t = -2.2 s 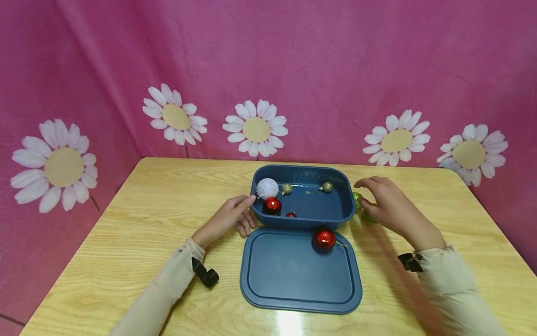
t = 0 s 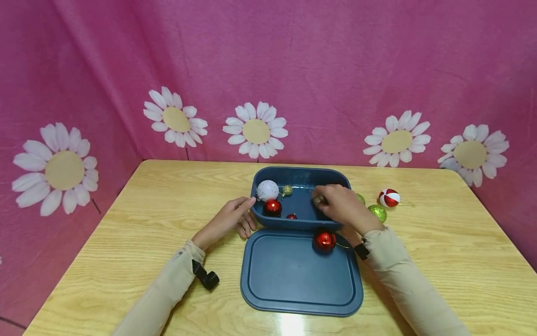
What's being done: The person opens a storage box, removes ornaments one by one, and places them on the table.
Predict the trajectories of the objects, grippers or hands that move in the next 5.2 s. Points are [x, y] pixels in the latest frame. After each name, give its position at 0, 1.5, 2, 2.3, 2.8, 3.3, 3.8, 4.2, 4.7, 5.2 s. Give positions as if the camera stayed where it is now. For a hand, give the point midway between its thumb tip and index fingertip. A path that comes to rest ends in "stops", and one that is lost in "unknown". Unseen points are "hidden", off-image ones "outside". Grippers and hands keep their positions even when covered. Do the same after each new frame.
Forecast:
small gold glitter ornament: [320, 200] [377, 191] [372, 197] [372, 200] [371, 204] hidden hidden hidden [371, 208] [371, 208]
right hand: [317, 200] [372, 191] [368, 196] [367, 198] [365, 199] [364, 197] [338, 192] [311, 193] [275, 204] [275, 209]

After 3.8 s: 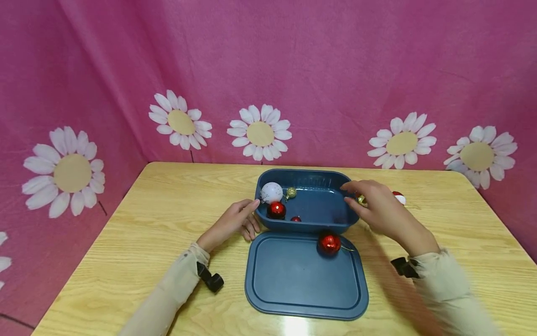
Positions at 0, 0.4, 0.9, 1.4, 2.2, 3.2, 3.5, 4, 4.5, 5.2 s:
shiny red ball ornament: [277, 211] [277, 211] [277, 211] [277, 216] [276, 213] [281, 214] [288, 207] [312, 203] [350, 189] [374, 195]
right hand: [343, 194] [315, 196] [279, 206] [279, 211] [281, 211] [280, 211] [286, 202] [310, 201] [348, 189] [372, 194]

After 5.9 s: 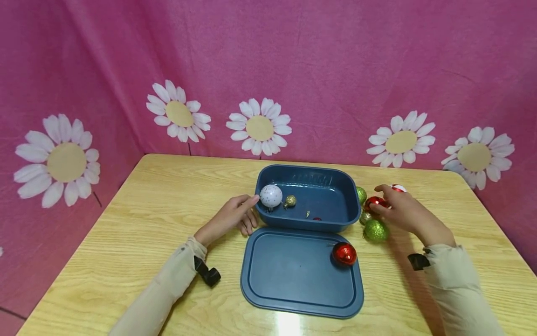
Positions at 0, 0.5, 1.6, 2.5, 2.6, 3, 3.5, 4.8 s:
right hand: [369, 196] [354, 192] [298, 219] [301, 220] [300, 220] [300, 221] [299, 221] [302, 216]

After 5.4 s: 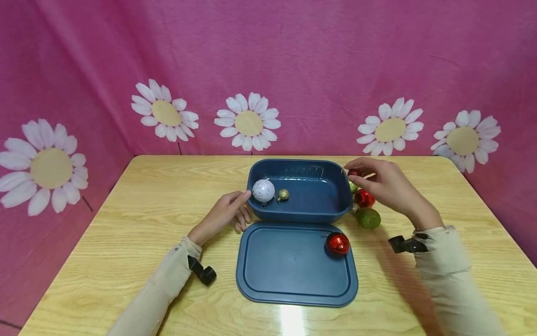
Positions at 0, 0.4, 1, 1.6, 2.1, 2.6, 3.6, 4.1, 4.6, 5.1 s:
small dark red ornament: [354, 174] [396, 184] [380, 200] stops
small gold glitter ornament: [284, 194] [284, 194] [284, 194] [284, 194] [291, 197] [295, 196] [340, 187] [365, 176] [381, 182] [379, 187]
right hand: [346, 174] [384, 188] [380, 194] [300, 181] [286, 198] [291, 196] [334, 189] [358, 178] [375, 181] [373, 185]

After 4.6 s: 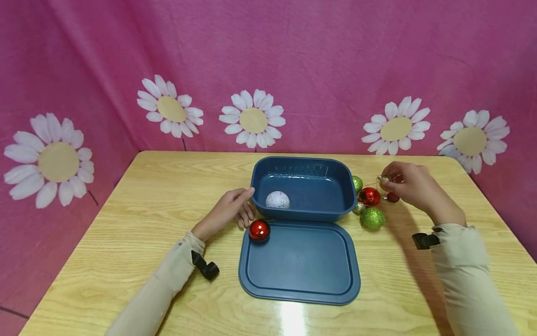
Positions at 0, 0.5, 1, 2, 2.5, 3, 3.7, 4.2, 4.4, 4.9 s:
white sparkly ball ornament: [277, 201] [277, 201] [277, 201] [277, 201] [277, 201] [266, 198] [290, 186] [322, 188] [335, 192] [392, 186]
right hand: [379, 180] [378, 184] [377, 181] [310, 182] [269, 185] [265, 191] [286, 182] [318, 185] [331, 188] [386, 182]

